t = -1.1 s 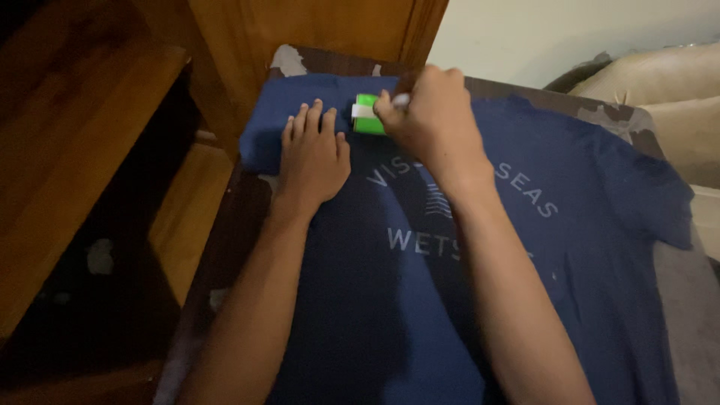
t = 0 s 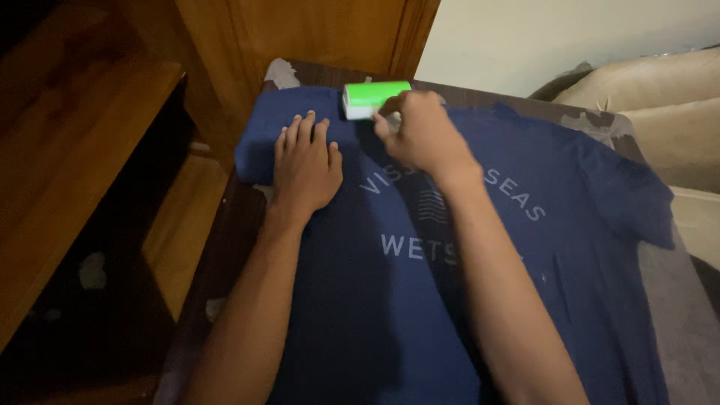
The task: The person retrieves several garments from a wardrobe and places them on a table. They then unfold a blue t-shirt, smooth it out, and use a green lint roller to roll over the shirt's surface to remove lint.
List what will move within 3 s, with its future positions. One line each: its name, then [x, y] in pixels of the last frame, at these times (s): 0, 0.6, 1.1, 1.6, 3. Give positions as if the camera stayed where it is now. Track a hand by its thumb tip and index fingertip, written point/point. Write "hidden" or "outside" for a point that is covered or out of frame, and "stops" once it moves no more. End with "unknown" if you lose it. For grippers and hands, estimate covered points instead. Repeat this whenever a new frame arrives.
green lint roller: [377, 99] [376, 95] [371, 100] [366, 127] [362, 105]
right hand: [374, 117]/[380, 112] [369, 110]/[378, 103] [368, 113]/[377, 104] [375, 122]/[390, 121] [368, 99]/[380, 101]

